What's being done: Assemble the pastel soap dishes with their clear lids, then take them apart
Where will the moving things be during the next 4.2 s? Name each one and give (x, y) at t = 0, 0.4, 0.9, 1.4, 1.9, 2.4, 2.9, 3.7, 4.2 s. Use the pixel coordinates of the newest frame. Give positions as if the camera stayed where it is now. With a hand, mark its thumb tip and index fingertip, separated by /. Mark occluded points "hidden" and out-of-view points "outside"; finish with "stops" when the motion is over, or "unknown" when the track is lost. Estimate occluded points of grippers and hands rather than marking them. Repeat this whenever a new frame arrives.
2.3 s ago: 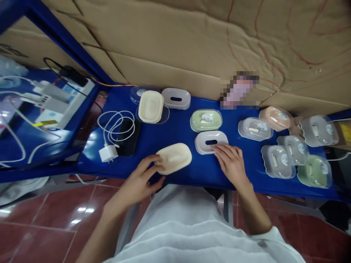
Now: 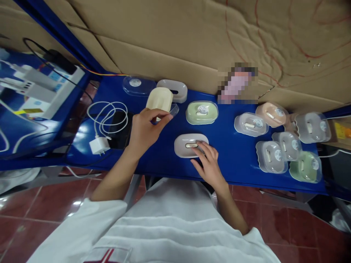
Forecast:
lavender slotted soap dish body: (191, 145) (191, 146) (192, 145) (190, 146) (191, 145) (192, 145) (192, 145) (226, 136) (232, 139)
clear lid with sticker: (167, 111) (185, 134) (192, 142) (190, 144) (191, 143) (192, 143) (192, 143) (227, 134) (233, 136)
left hand: (171, 116)/(170, 118) (166, 132)/(167, 132) (174, 146)/(174, 138) (178, 155)/(178, 142) (183, 157)/(183, 141) (182, 158)/(182, 142) (183, 158)/(182, 143) (167, 135)/(164, 120) (169, 132)/(166, 119)
right hand: (193, 160)/(190, 148) (195, 163)/(206, 151) (194, 155)/(198, 139) (191, 158)/(195, 139) (194, 157)/(203, 137) (195, 158)/(193, 145) (195, 156)/(193, 144) (221, 148)/(233, 135) (183, 152)/(176, 139)

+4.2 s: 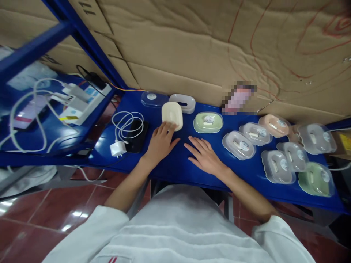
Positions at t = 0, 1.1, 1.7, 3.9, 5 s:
cream soap dish tray: (172, 115) (180, 156) (187, 158) hidden hidden
lavender slotted soap dish body: (183, 103) (181, 144) (187, 145) (191, 146) (199, 135)
left hand: (179, 138)/(177, 127) (184, 158)/(184, 151) (186, 162)/(182, 149) unknown
right hand: (191, 158)/(185, 145) (190, 156)/(187, 146) (193, 155)/(192, 149) (200, 160)/(201, 143) (201, 146)/(201, 140)

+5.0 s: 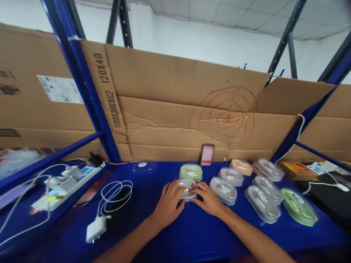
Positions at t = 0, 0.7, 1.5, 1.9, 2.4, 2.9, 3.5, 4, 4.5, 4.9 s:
clear lid with sticker: (144, 167) (144, 167) (144, 167) (159, 176) (177, 182) (185, 191) (186, 192) (185, 193) (185, 192) (187, 190)
left hand: (182, 200)/(187, 190) (192, 212)/(199, 199) (159, 176)/(159, 166) (161, 182)/(166, 173) (174, 182)/(174, 178) (183, 200)/(183, 190) (182, 205)/(187, 183) stops
right hand: (191, 201)/(189, 195) (195, 198)/(191, 192) (193, 204)/(187, 197) (193, 205)/(187, 197) (193, 206)/(188, 187) (193, 205)/(191, 187) (194, 207)/(189, 187) (194, 208)/(189, 186) (193, 206)/(188, 187) (193, 203)/(187, 187)

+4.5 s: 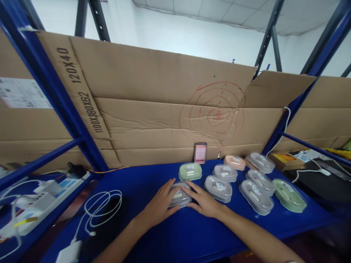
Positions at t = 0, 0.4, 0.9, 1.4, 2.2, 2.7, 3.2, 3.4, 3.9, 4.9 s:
lavender slotted soap dish body: (218, 189) (218, 189) (218, 189) (218, 189) (218, 189) (218, 189) (212, 190) (210, 187) (210, 184) (180, 175)
clear lid with sticker: (218, 186) (218, 186) (218, 186) (218, 186) (218, 186) (218, 186) (211, 188) (208, 185) (198, 172) (198, 172)
cream soap dish tray: hidden hidden hidden hidden hidden (168, 188) (156, 193) stops
lavender slotted soap dish body: (179, 196) (181, 193) (162, 181) (159, 174) (160, 178) (163, 178) (158, 180) stops
clear lid with sticker: (179, 193) (181, 190) (162, 178) (159, 171) (146, 173) stops
green slotted soap dish body: (190, 172) (190, 172) (186, 176) (185, 181) (180, 179) (177, 182) stops
clear lid with sticker: (190, 169) (190, 169) (187, 172) (182, 177) (184, 166) stops
cream soap dish tray: hidden hidden hidden hidden (182, 189) (182, 189) (181, 196) (181, 197) (180, 200) (185, 197)
clear lid with sticker: (225, 171) (225, 171) (225, 171) (225, 171) (225, 171) (225, 171) (225, 171) (225, 171) (225, 171) (218, 166)
left hand: (178, 206)/(181, 188) (178, 205)/(181, 185) (161, 188)/(159, 174) (157, 176)/(154, 169) (163, 184)/(165, 180) (161, 187)/(171, 178) (182, 206)/(187, 200) (181, 205)/(185, 204) (180, 208)/(181, 205) (180, 207)/(180, 206)
right hand: (188, 207)/(182, 188) (188, 204)/(181, 189) (189, 184)/(186, 169) (180, 182)/(179, 172) (183, 188)/(180, 183) (199, 173)/(189, 168) (217, 188)/(211, 179) (213, 183)/(206, 179) (213, 189)/(208, 183) (222, 170)/(217, 163)

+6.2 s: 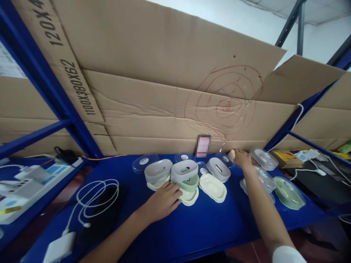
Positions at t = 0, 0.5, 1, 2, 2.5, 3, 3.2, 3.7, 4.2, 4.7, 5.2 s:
peach slotted soap dish body: (236, 156) (238, 158) (221, 160) (165, 167) (170, 154) (181, 158) (184, 163) stops
clear lid with sticker: (236, 154) (238, 155) (224, 156) (182, 157) (194, 169) (206, 181) (211, 185) stops
cream soap dish tray: hidden hidden hidden hidden (166, 168) (165, 162) (162, 166) (160, 168) (154, 168) stops
gray scalloped soap dish body: (258, 191) (258, 191) (258, 191) (258, 191) (258, 191) (258, 191) (258, 191) (255, 198) (181, 187) (167, 171) (171, 171)
clear lid with sticker: (260, 191) (260, 191) (260, 191) (260, 191) (260, 191) (260, 191) (260, 191) (255, 194) (182, 182) (189, 149) (189, 156)
left hand: (180, 200)/(180, 199) (176, 195)/(177, 195) (179, 193)/(182, 192) (164, 166)/(154, 157) (164, 165)/(156, 157) (165, 169)/(153, 156) (164, 170)/(155, 157) (165, 170)/(163, 162) (178, 198)/(165, 162) (164, 175)/(154, 158) (170, 174)/(158, 159)

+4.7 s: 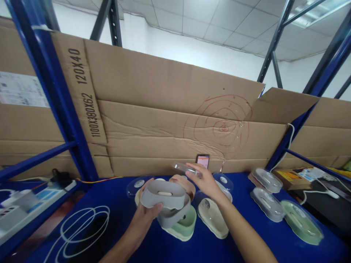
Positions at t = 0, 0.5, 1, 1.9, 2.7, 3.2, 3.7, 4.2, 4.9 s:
lavender slotted soap dish body: (174, 216) (174, 216) (174, 216) (174, 216) (171, 204) (177, 208) (175, 212) stops
gray scalloped soap dish body: (163, 195) (168, 196) (163, 194) (201, 183) stops
clear lid with sticker: (187, 170) (187, 178) (188, 180) (188, 180) (188, 180) (188, 180) (188, 180) (188, 180) hidden
cream soap dish tray: hidden hidden hidden (166, 196) (241, 198) (239, 202) stops
gray scalloped soap dish body: (268, 205) (268, 205) (268, 205) (268, 205) (268, 205) (268, 205) (266, 205) (263, 205) (159, 194)
clear lid with sticker: (269, 202) (269, 202) (269, 202) (269, 202) (269, 202) (269, 202) (267, 201) (264, 201) (171, 172)
left hand: (160, 201)/(151, 181) (167, 199)/(155, 182) (166, 199)/(156, 181) (165, 199)/(156, 181) (177, 235)/(189, 227) (185, 243)/(191, 245) (185, 242)/(191, 244) (186, 249)/(194, 253) (160, 195)/(147, 180)
right hand: (185, 172)/(183, 165) (187, 180)/(187, 173) (169, 201)/(166, 203) (196, 176)/(193, 172) (237, 206)/(239, 198) (284, 234)/(288, 219) (270, 209)/(277, 200) (263, 209)/(274, 204) (170, 178)/(173, 167)

